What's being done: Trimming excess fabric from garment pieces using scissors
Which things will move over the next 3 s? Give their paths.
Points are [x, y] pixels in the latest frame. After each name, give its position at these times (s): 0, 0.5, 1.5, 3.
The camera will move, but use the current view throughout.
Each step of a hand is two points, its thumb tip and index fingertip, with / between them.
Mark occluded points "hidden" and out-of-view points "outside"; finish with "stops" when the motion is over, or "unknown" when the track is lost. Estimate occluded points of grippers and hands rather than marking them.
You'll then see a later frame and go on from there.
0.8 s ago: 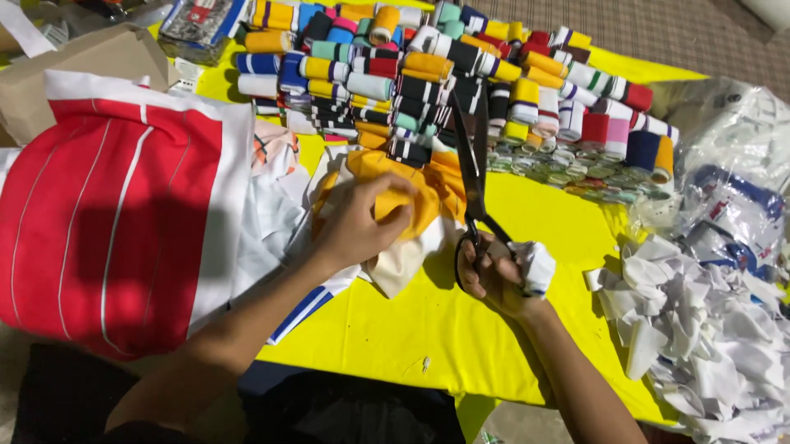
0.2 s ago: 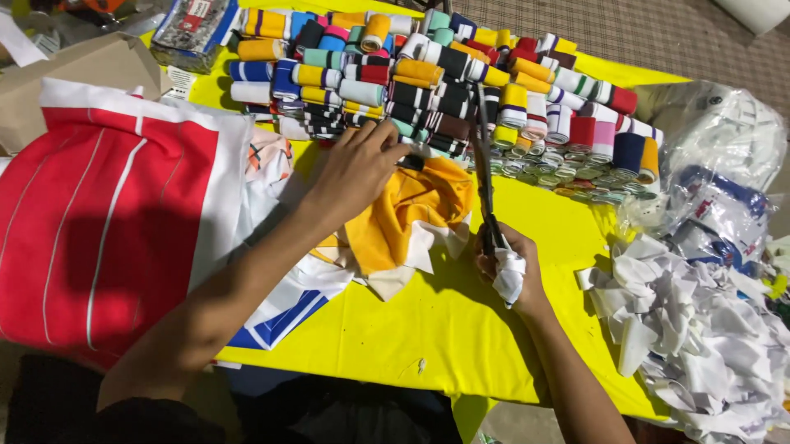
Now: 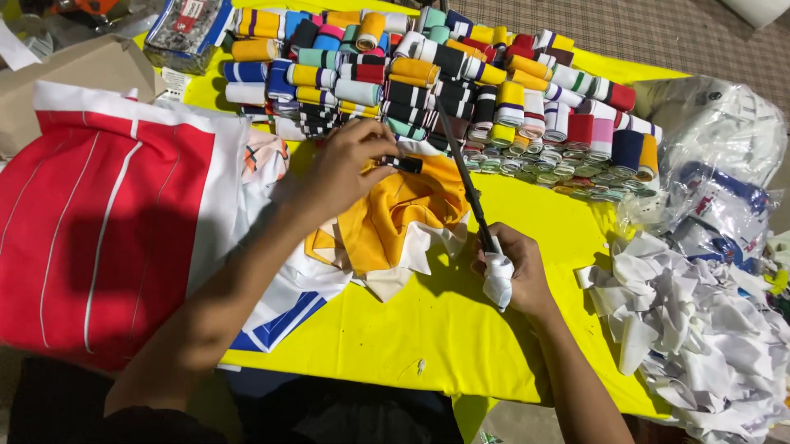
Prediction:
large black scissors: [480, 216] [454, 231] [439, 227] [436, 219]
black fabric roll with white stripes: [402, 163] [345, 102] [401, 207] [459, 98]
left hand: [391, 171]/[397, 156] [333, 109]/[337, 96] [419, 220]/[422, 207] [442, 109]/[453, 81]
right hand: [480, 262]/[476, 249] [471, 285]/[476, 258] [508, 279]/[505, 240] [474, 79]/[476, 87]

